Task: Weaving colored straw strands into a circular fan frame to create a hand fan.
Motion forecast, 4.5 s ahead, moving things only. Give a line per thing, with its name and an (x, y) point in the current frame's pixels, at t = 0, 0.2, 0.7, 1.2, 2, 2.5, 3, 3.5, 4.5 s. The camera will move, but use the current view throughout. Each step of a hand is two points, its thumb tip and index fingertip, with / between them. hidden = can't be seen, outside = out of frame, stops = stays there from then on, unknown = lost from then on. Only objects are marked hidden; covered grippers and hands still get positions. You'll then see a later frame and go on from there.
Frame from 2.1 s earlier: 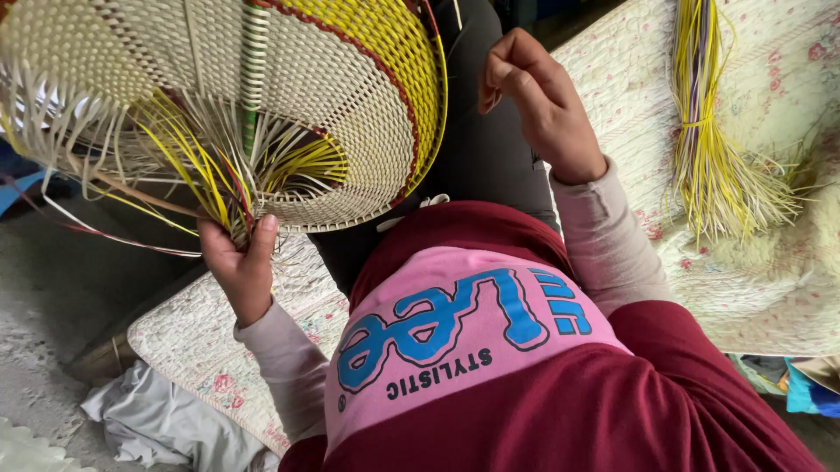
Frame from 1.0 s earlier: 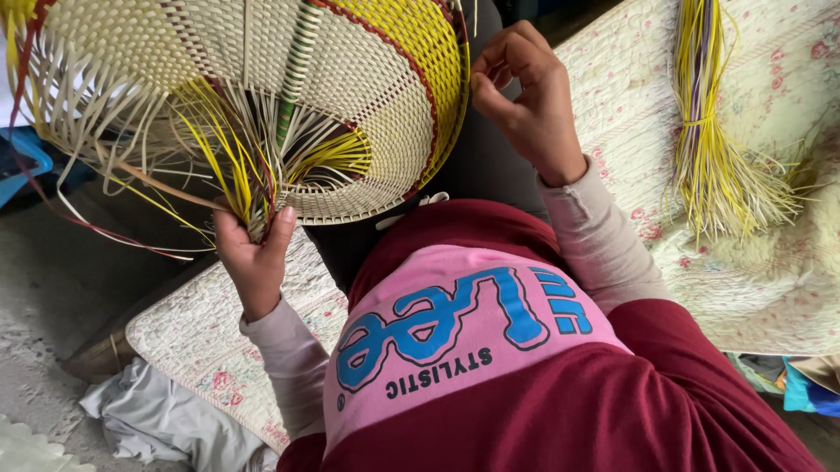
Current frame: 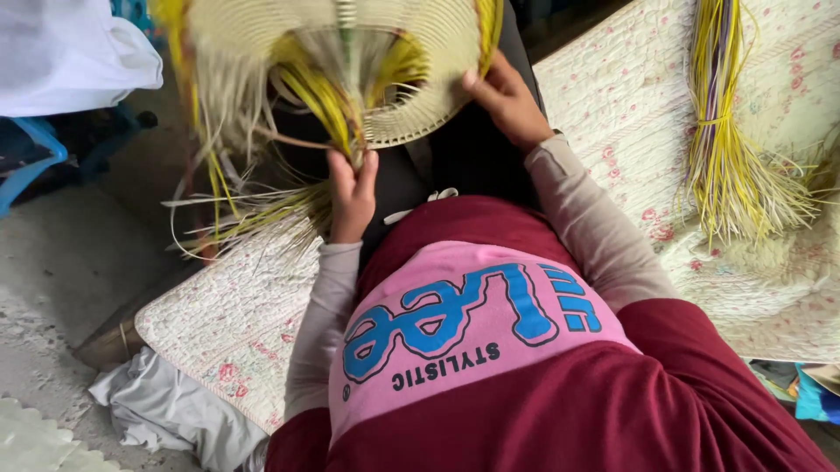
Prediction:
woven yellow and cream straw fan: (344, 39) (368, 35) (372, 29) (373, 30) (371, 29) (371, 29) (371, 28) (373, 26) (306, 88)
left hand: (370, 156)/(354, 142) (383, 139)/(363, 133) (385, 128)/(361, 116) (386, 128)/(363, 116) (386, 127)/(362, 114) (385, 127)/(362, 113) (385, 126)/(362, 114) (384, 125)/(348, 104) (329, 185)/(299, 148)
right hand: (467, 77)/(461, 43) (472, 70)/(473, 43) (475, 60)/(477, 35) (474, 60)/(477, 35) (474, 60)/(476, 37) (473, 60)/(475, 34) (474, 59)/(475, 35) (478, 62)/(477, 33) (381, 223)/(353, 165)

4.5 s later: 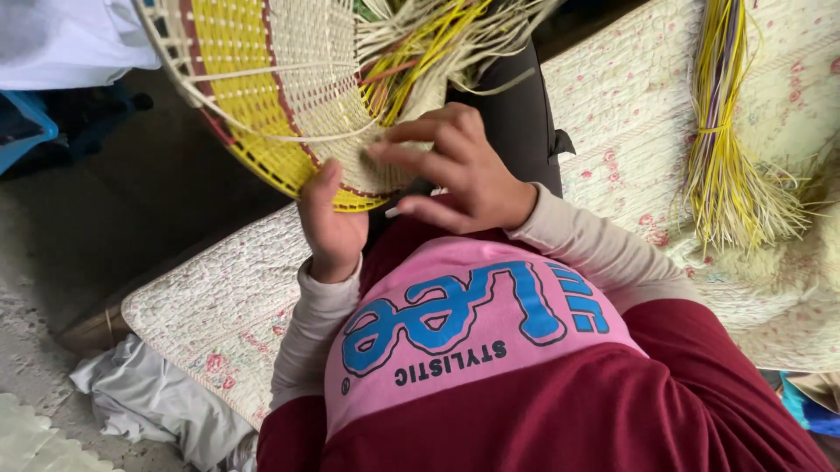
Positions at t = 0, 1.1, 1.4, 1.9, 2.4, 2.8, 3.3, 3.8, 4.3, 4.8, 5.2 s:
woven yellow and cream straw fan: (322, 72) (396, 63) (381, 68) (391, 68) (402, 69) (393, 72) (391, 70) (384, 71) (387, 73) (390, 75) (394, 77)
left hand: (339, 172)/(310, 134) (405, 190)/(369, 140) (377, 174)/(345, 130) (383, 172)/(358, 127) (396, 179)/(362, 132) (390, 172)/(372, 130) (388, 171)/(367, 133) (381, 171)/(361, 133) (385, 172)/(363, 126) (379, 175)/(359, 135) (376, 180)/(352, 139)
right hand: (397, 210)/(372, 150) (406, 103)/(422, 107) (424, 104)/(439, 105) (409, 122)/(422, 105) (417, 111)/(434, 119) (429, 114)/(448, 120) (433, 110)/(459, 123) (449, 92)/(445, 87) (419, 131)/(428, 106) (429, 97)/(423, 99) (420, 103)/(419, 92)

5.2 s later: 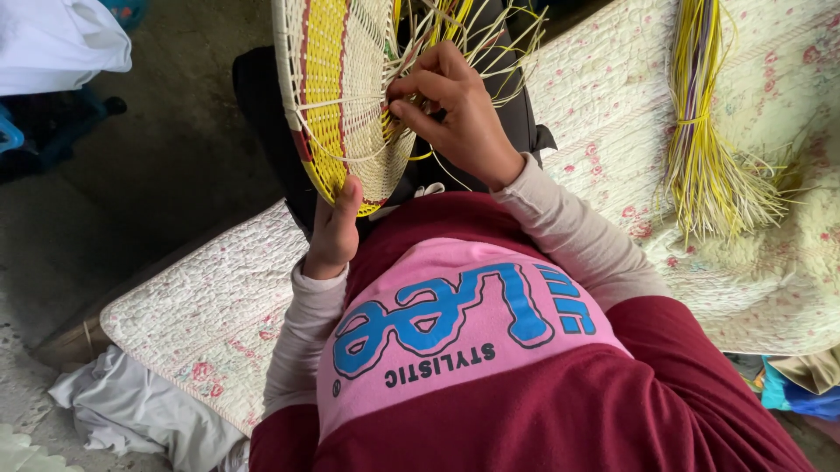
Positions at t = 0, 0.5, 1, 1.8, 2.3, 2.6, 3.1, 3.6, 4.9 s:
woven yellow and cream straw fan: (365, 76) (365, 77) (354, 78) (310, 73) (280, 79) (281, 83) (321, 81) (324, 79) (343, 78)
left hand: (352, 181)/(326, 140) (344, 180)/(322, 136) (329, 179)/(318, 136) (235, 173)/(227, 121) (183, 191)/(186, 123) (188, 199)/(191, 135) (222, 203)/(230, 136) (238, 197)/(250, 135) (293, 191)/(274, 149)
right hand: (392, 103)/(390, 92) (398, 132)/(409, 122) (425, 119)/(430, 126) (414, 91)/(442, 96) (422, 133)/(427, 118) (440, 120)/(429, 111) (464, 69)/(482, 68) outside/(538, 42) (390, 128)/(367, 113)

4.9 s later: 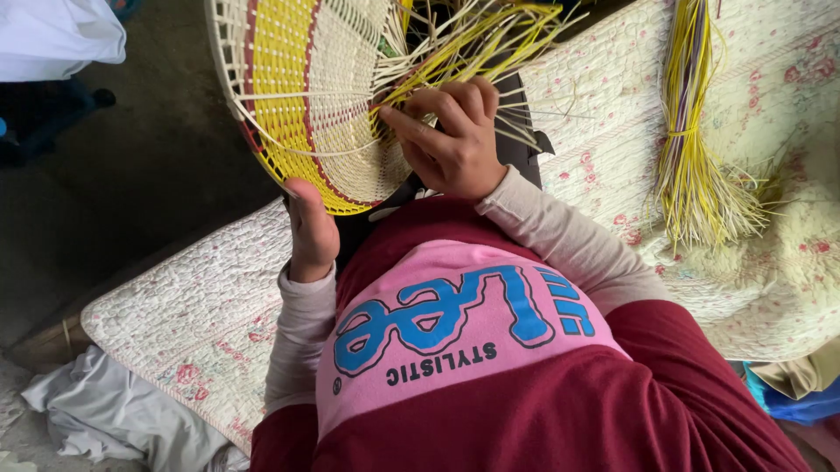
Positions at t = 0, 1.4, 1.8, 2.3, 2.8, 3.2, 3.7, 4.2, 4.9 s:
woven yellow and cream straw fan: (354, 76) (356, 77) (364, 77) (380, 80) stops
left hand: (297, 188)/(278, 145) (318, 192)/(295, 160) (310, 188)/(304, 144) (314, 191)/(306, 146) (308, 189)/(322, 138) (319, 193)/(321, 145) (326, 193)/(318, 149) (330, 192)/(313, 152) (323, 191)/(314, 152)
right hand: (402, 127)/(380, 111) (419, 102)/(401, 88) (400, 109)/(399, 102) (403, 117)/(406, 118) (414, 107)/(413, 110) (402, 118)/(403, 102) (407, 119)/(411, 115) (397, 119)/(403, 117) (395, 116)/(401, 116)

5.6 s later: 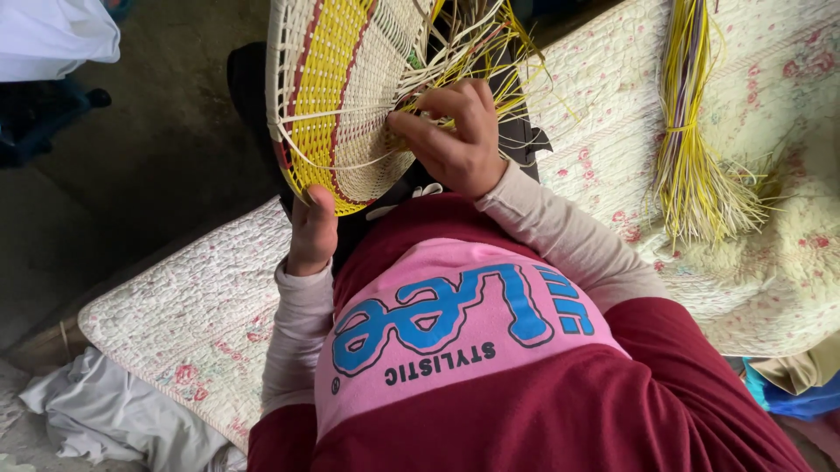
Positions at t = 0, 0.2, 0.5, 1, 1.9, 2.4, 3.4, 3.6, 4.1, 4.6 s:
woven yellow and cream straw fan: (377, 79) (376, 79) (373, 77) (374, 76) (368, 73) (361, 72) (343, 71) (343, 70) (354, 69) (272, 62)
left hand: (319, 190)/(304, 149) (320, 189)/(299, 146) (321, 186)/(302, 146) (323, 184)/(307, 144) (323, 187)/(309, 156) (329, 196)/(313, 180) (283, 174)/(296, 116) (282, 175)/(295, 121) (300, 174)/(301, 133) (165, 185)/(160, 111)
right hand: (402, 125)/(394, 116) (401, 125)/(395, 116) (407, 118)/(404, 116) (400, 116)/(401, 117) (403, 98)/(407, 99) (427, 77)/(431, 80) (466, 58)/(447, 54) (386, 126)/(368, 104) (410, 105)/(402, 104) (426, 90)/(411, 86)

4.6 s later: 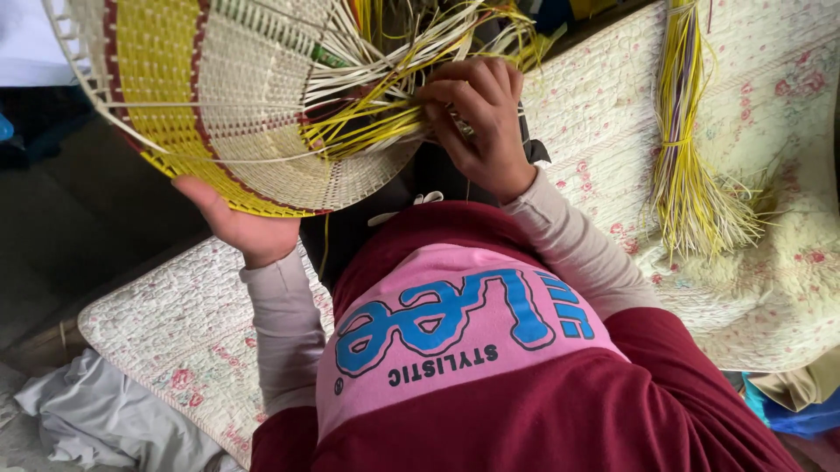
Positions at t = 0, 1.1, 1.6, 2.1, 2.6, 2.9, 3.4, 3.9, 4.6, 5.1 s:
woven yellow and cream straw fan: (286, 71) (272, 69) (276, 63) (287, 57) (425, 33) (448, 33) (391, 65) (344, 71) outside outside
left hand: (179, 186)/(176, 116) (197, 178)/(210, 115) (215, 172)/(231, 117) (220, 207)/(242, 125) (412, 134)/(397, 113) (427, 124)/(389, 89) (405, 121)/(380, 104) (421, 139)/(413, 103) (469, 57)/(461, 77) (409, 64)/(388, 65)
right hand: (432, 99)/(418, 96) (478, 116)/(480, 118) (405, 135)/(415, 108) (414, 78)/(411, 81) (408, 109)/(423, 132) (431, 115)/(440, 137) (433, 129)/(393, 120) (450, 129)/(442, 90) (518, 66)/(509, 91) (565, 38)/(550, 66)

